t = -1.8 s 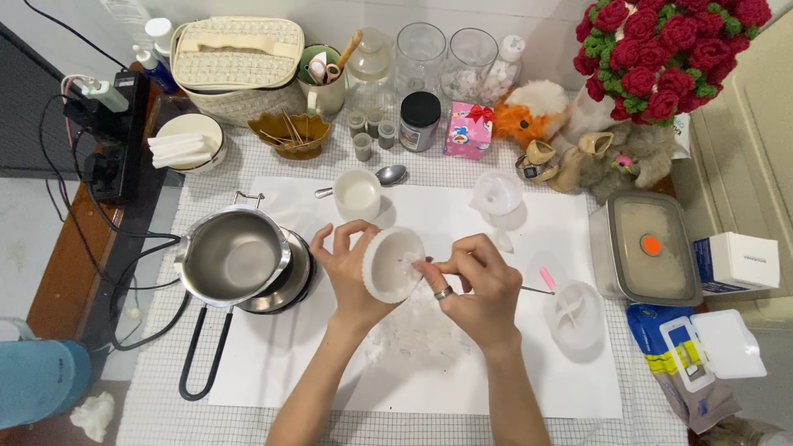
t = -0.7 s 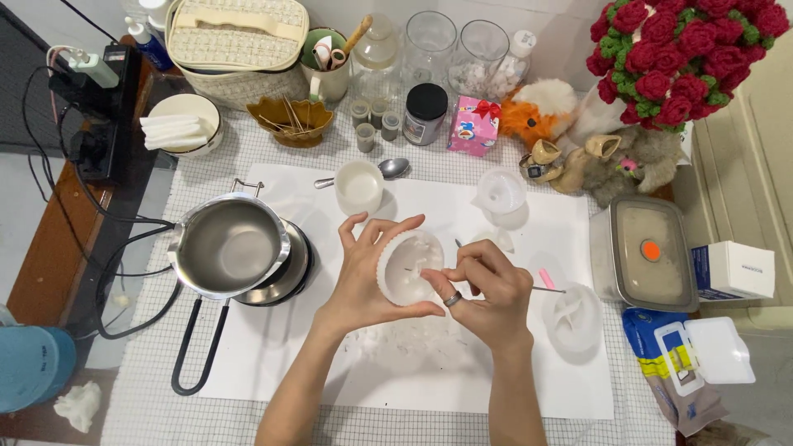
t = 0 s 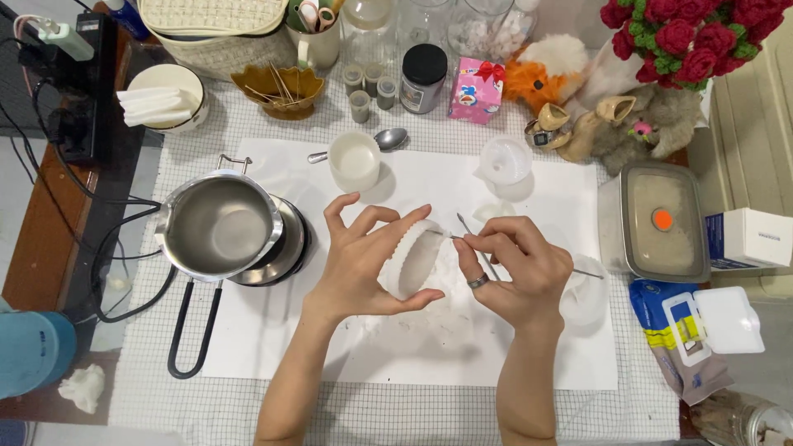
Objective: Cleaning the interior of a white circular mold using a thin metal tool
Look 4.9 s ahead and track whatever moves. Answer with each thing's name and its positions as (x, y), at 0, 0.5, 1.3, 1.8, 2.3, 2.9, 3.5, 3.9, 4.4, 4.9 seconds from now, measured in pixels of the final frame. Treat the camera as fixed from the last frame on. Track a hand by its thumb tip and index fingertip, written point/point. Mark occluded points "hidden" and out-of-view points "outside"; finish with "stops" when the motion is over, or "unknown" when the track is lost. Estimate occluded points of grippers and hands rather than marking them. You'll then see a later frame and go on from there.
white round ribbed mold: (414, 260) (410, 256) (391, 249) (377, 236) (386, 242) (394, 246) (399, 244) (406, 248) (392, 245) (398, 252)
thin metal scraping tool: (518, 254) (514, 260) (491, 275) (503, 277) (494, 284) (490, 279) (490, 282) (496, 271) (482, 278) (486, 283)
left hand: (444, 290)/(428, 207) (434, 276)/(425, 209) (426, 295)/(394, 202) (414, 268)/(374, 195) (418, 284)/(390, 201) (424, 288)/(401, 208) (440, 291)/(404, 201) (459, 295)/(410, 209) (445, 307)/(391, 204) (440, 318)/(404, 208)
right hand: (468, 235)/(472, 247) (464, 240)/(466, 250) (433, 271)/(444, 274) (446, 267)/(443, 272) (446, 265)/(435, 272) (499, 273)/(455, 245) (478, 268)/(468, 257) (472, 249)/(471, 254) (463, 262)/(454, 263) (464, 270)/(455, 274)

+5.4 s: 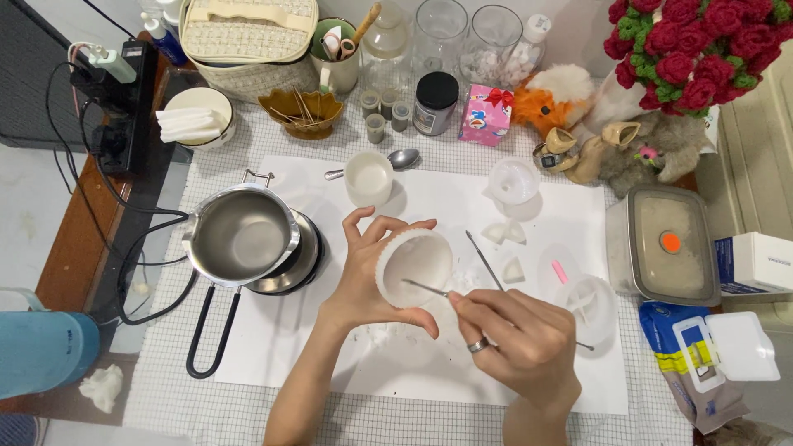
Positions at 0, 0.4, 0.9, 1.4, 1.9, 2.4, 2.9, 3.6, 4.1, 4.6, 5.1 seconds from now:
white round ribbed mold: (414, 268) (409, 269) (403, 269) (414, 271) (416, 277) (345, 256) (413, 298) (419, 285) (409, 273) (409, 238) (439, 259)
thin metal scraping tool: (496, 313) (492, 308) (511, 293) (487, 310) (504, 311) (529, 293) (534, 300) (516, 309) (514, 319) (534, 284) (544, 286)
left hand: (439, 345)/(430, 231) (432, 347)/(425, 229) (431, 339)/(418, 226) (442, 343)/(429, 231) (449, 317)/(430, 236) (301, 274)/(395, 239) (387, 328)/(450, 280) (440, 363)/(429, 261) (432, 341)/(419, 244) (414, 253)/(419, 211) (466, 316)/(435, 231)
right hand: (473, 298)/(455, 303) (462, 297)/(455, 301) (484, 276)/(477, 281) (449, 304)/(448, 306) (469, 299)/(460, 302) (504, 285)/(502, 285) (490, 287)/(486, 285) (485, 293)/(475, 292) (487, 319)/(486, 314) (516, 279)/(507, 280) (518, 273)/(516, 282)

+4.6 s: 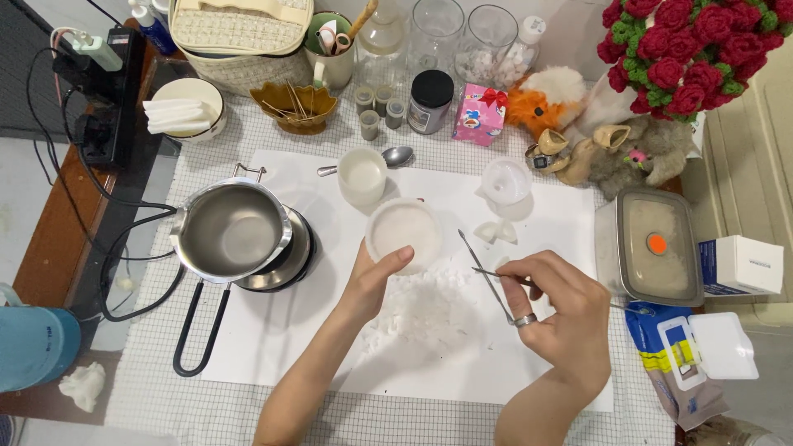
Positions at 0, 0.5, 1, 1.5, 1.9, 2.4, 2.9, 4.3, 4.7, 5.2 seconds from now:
white round ribbed mold: (404, 234) (434, 256) (414, 256) (414, 258) (430, 267) (419, 263) (430, 270) (435, 262) (409, 249) (415, 255)
thin metal scraping tool: (528, 281) (537, 284) (525, 274) (501, 278) (507, 279) (491, 278) (508, 270) (514, 268) (474, 279) (486, 269)
left hand: (409, 250)/(414, 208) (460, 313)/(430, 228) (454, 303)/(402, 197) (456, 306)/(411, 215) (467, 325)/(434, 214) (459, 309)/(434, 226) (467, 314)/(447, 236) (465, 299)/(443, 215) (440, 270)/(424, 206) (451, 281)/(431, 212)
right hand: (510, 276)/(501, 277) (512, 271)/(510, 280) (505, 267)/(506, 248) (497, 269)/(490, 270) (461, 256)/(484, 277) (447, 261)/(468, 276) (462, 252)/(484, 270) (470, 244)/(491, 263) (428, 260)/(452, 279) (444, 242)/(463, 263)

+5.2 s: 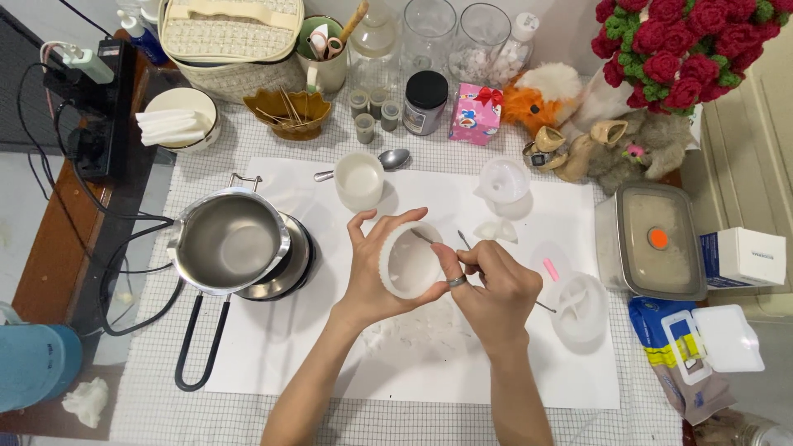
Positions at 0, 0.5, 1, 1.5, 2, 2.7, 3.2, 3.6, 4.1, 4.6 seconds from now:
white round ribbed mold: (411, 260) (416, 267) (413, 276) (423, 271) (408, 285) (404, 283) (401, 280) (418, 272) stops
thin metal scraping tool: (483, 271) (487, 270) (480, 285) (500, 274) (487, 283) (484, 286) (471, 285) (481, 287) (492, 281) (492, 280)
left hand: (449, 285)/(426, 216) (453, 292)/(437, 228) (448, 309)/(443, 253) (448, 312)/(431, 235) (396, 316)/(436, 261) (393, 305)/(421, 251) (372, 313)/(417, 248) (372, 277)/(428, 237) (377, 274)/(424, 232) (387, 268)/(428, 226)
right hand: (440, 246)/(461, 266) (442, 250)/(463, 267) (424, 273)/(457, 284) (452, 252)/(480, 270) (437, 267)/(463, 282) (434, 263)/(467, 291) (419, 266)/(448, 285) (428, 271)/(458, 290) (441, 260)/(471, 280) (439, 252)/(476, 281)

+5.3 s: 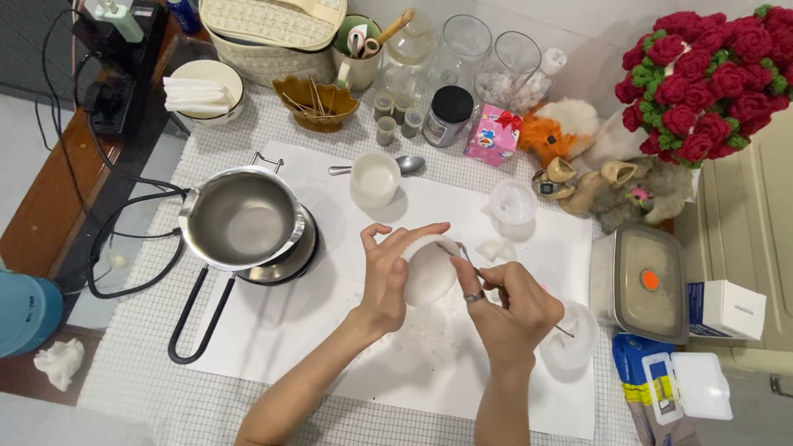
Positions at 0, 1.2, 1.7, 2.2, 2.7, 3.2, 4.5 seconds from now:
white round ribbed mold: (429, 270) (424, 265) (425, 265) (429, 275) (428, 288) (431, 278) (428, 284)
thin metal scraping tool: (503, 289) (496, 285) (481, 292) (479, 299) (499, 299) (503, 292) (498, 297)
left hand: (400, 259)/(449, 233) (388, 255)/(445, 226) (395, 252)/(447, 230) (399, 251)/(451, 244) (416, 255)/(460, 262) (412, 259)/(458, 251) (405, 271)/(454, 245)
right hand: (459, 258)/(488, 292) (455, 256)/(476, 280) (432, 265)/(463, 291) (431, 271)/(465, 301) (447, 276)/(474, 303) (450, 268)/(477, 288) (447, 276)/(475, 299)

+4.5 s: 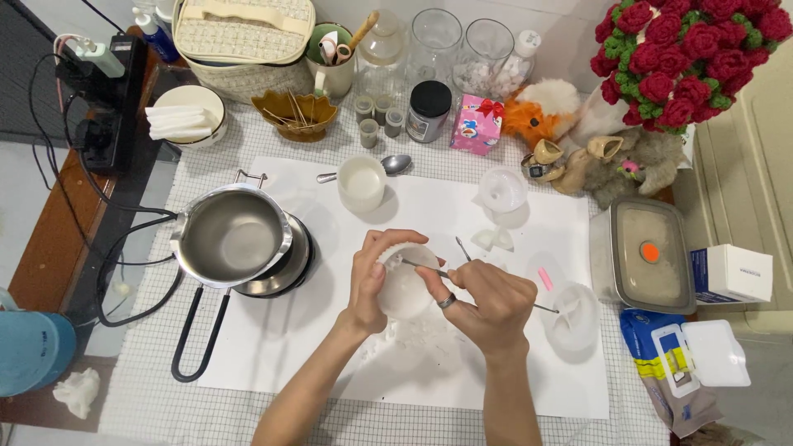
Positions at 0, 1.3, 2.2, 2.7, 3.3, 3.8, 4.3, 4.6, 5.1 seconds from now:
white round ribbed mold: (408, 280) (408, 266) (394, 262) (400, 266) (414, 272) (404, 269) (397, 266) (409, 269) (412, 273)
thin metal scraping tool: (480, 286) (475, 283) (446, 293) (451, 290) (485, 285) (482, 291) (459, 291) (487, 278) (484, 282)
left hand: (381, 269)/(432, 239) (365, 257)/(421, 214) (348, 250)/(416, 219) (357, 253)/(424, 221) (384, 249)/(447, 242) (380, 242)/(440, 246) (358, 247)/(422, 225) (371, 250)/(434, 227) (374, 256)/(436, 232)
right hand: (428, 270)/(457, 290) (425, 260)/(449, 280) (397, 276)/(424, 296) (404, 272)/(431, 293) (430, 261)/(457, 282) (423, 273)/(452, 292) (411, 271)/(435, 293) (438, 256)/(464, 276) (434, 261)/(458, 281)

